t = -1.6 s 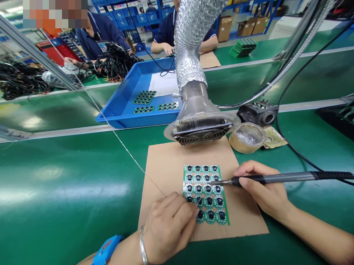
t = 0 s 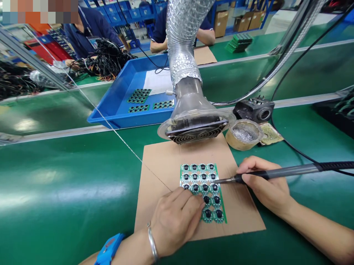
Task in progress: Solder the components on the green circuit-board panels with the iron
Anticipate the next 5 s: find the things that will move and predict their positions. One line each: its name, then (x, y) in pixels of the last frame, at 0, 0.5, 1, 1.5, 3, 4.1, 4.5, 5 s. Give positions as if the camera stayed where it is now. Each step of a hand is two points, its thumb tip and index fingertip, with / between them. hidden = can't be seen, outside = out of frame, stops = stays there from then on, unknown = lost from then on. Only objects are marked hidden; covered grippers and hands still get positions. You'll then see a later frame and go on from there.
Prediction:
soldering iron: (278, 173) (280, 172) (289, 170) (287, 173) (263, 188) (247, 188) stops
solder wire: (126, 144) (124, 143) (124, 141) (129, 139) (100, 150) (110, 154) stops
left hand: (199, 206)/(202, 202) (201, 204)/(204, 201) (200, 210)/(203, 205) (201, 205)/(205, 202) (167, 217)/(169, 220) (172, 215)/(174, 214) stops
right hand: (242, 173)/(240, 174) (244, 173)/(242, 173) (251, 170)/(249, 168) (251, 172)/(248, 171) (225, 191)/(221, 188) (214, 191)/(210, 189) stops

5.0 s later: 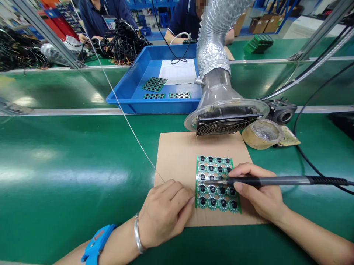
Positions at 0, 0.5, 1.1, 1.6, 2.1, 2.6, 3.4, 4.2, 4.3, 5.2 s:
soldering iron: (272, 180) (270, 180) (273, 180) (273, 181) (269, 182) (272, 202) (289, 194) (281, 185) stops
solder wire: (134, 135) (136, 134) (138, 134) (137, 134) (137, 134) (131, 137) (146, 136) (137, 130) stops
left hand: (190, 199)/(192, 199) (191, 199)/(193, 199) (193, 199)/(196, 197) (192, 198)/(194, 196) (191, 196)/(193, 194) (193, 219)/(198, 216) outside (186, 210)/(189, 216) (186, 209)/(189, 215) (189, 206)/(189, 212)
right hand: (236, 182)/(232, 179) (233, 182)/(230, 180) (237, 182)/(233, 180) (236, 182)/(231, 178) (232, 183)/(228, 180) (238, 200)/(229, 190) (250, 183)/(246, 174) (244, 183)/(244, 181) stops

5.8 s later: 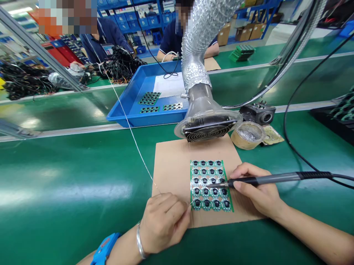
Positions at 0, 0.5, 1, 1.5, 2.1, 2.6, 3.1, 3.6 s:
soldering iron: (267, 179) (267, 179) (272, 179) (279, 176) (275, 176) (275, 176) (277, 176) (279, 175)
solder wire: (134, 140) (136, 140) (134, 139) (147, 143) (144, 143) (146, 141) stops
left hand: (187, 207)/(184, 215) (187, 206)/(183, 216) (190, 208)/(186, 218) (202, 209)/(196, 219) (201, 208)/(196, 217) (202, 207)/(196, 216) (203, 205)/(197, 214) (204, 205)/(199, 212)
right hand: (234, 180)/(233, 180) (235, 181)/(235, 181) (239, 178)/(238, 179) (246, 179)/(245, 177) (242, 179)/(243, 179) (243, 179)/(243, 179) (243, 179)/(243, 178) (247, 179)/(246, 178)

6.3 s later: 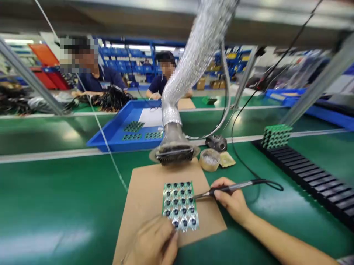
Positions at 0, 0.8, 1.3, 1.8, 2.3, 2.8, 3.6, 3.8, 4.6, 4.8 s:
soldering iron: (230, 188) (230, 190) (231, 189) (233, 190) (233, 190) (234, 190) (210, 205) stops
solder wire: hidden (115, 167) (114, 166) (116, 165) (117, 165) (116, 166) (97, 173) (94, 176) (99, 176) (98, 176)
right hand: (214, 192)/(213, 191) (212, 198)/(211, 195) (214, 197)/(212, 194) (215, 197)/(213, 195) (214, 197)/(212, 194) (216, 195)/(214, 192) (190, 212)/(189, 209) stops

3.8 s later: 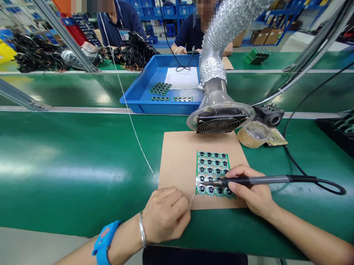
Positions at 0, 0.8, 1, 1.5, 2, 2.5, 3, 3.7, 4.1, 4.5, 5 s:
soldering iron: (257, 180) (259, 180) (259, 180) (262, 179) (271, 178) (274, 180) (269, 179) (268, 178) (269, 178) stops
solder wire: (134, 130) (137, 130) (137, 130) (139, 131) (136, 130) (155, 130) (142, 128) (146, 129) (149, 129) stops
left hand: (186, 204)/(183, 213) (189, 203)/(185, 210) (189, 203)/(185, 209) (192, 203)/(188, 208) (193, 204)/(191, 207) (202, 206)/(204, 205) (200, 205)/(202, 204) (201, 203)/(204, 201) stops
right hand: (230, 182)/(228, 179) (230, 181)/(229, 179) (230, 182)/(229, 179) (233, 181)/(232, 179) (241, 179)/(240, 175) (243, 179)/(242, 176) (239, 181)/(238, 179) stops

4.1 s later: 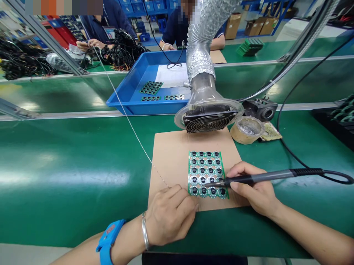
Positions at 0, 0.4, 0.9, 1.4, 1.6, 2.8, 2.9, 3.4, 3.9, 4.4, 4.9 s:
soldering iron: (261, 177) (264, 177) (263, 177) (261, 177) (264, 178) (280, 177) (278, 178) (273, 179) (274, 179) (277, 179) (278, 179)
left hand: (194, 206)/(196, 203) (194, 206)/(196, 204) (194, 205)/(196, 202) (193, 203)/(196, 201) (193, 205)/(195, 203) (194, 221)/(193, 228) (192, 216)/(190, 224) (189, 214)/(188, 222) (191, 212)/(191, 217) (194, 210)/(194, 214) (195, 208)/(194, 212)
right hand: (232, 181)/(230, 178) (234, 180)/(233, 178) (232, 181)/(231, 178) (231, 181)/(229, 179) (234, 180)/(233, 178) (249, 178)/(246, 176) (247, 179)/(244, 177) (242, 181)/(240, 180) (244, 180)/(241, 179) (245, 179)/(243, 178) (247, 180)/(245, 179)

